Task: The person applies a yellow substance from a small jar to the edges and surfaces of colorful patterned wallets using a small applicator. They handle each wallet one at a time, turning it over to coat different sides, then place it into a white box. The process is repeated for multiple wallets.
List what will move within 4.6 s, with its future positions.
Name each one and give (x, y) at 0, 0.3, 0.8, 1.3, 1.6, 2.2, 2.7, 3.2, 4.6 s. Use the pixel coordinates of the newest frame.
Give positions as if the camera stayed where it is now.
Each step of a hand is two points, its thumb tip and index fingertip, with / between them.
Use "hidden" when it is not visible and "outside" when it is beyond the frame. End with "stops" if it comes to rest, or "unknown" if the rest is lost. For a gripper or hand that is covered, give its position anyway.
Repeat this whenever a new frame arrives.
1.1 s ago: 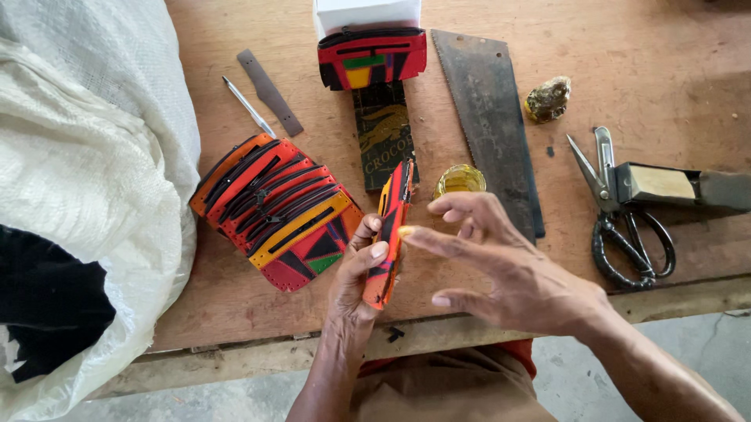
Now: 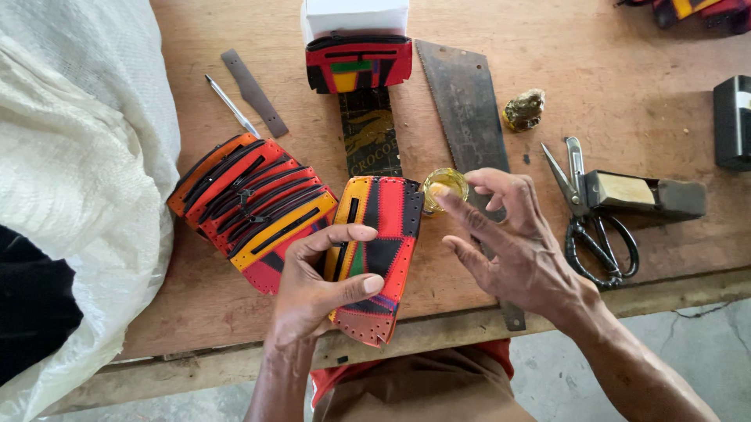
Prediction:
colorful patchwork wallet: (373, 258) (377, 258) (379, 256) (379, 251) (384, 249) (375, 244) (368, 238) (361, 226) (347, 209)
left hand: (380, 283)/(370, 237) (386, 285)/(377, 236) (389, 285)/(382, 235) (390, 277)/(382, 229) (394, 275)/(385, 228) (389, 271)/(378, 223) (385, 260)/(373, 215) (379, 247)/(363, 204) (361, 222)/(340, 178)
right hand: (449, 248)/(439, 194) (457, 243)/(435, 204) (459, 238)/(431, 218) (462, 279)/(424, 260) (461, 256)/(432, 218) (466, 258)/(424, 239) (451, 302)/(410, 274) (439, 291)/(407, 271) (448, 267)/(435, 230)

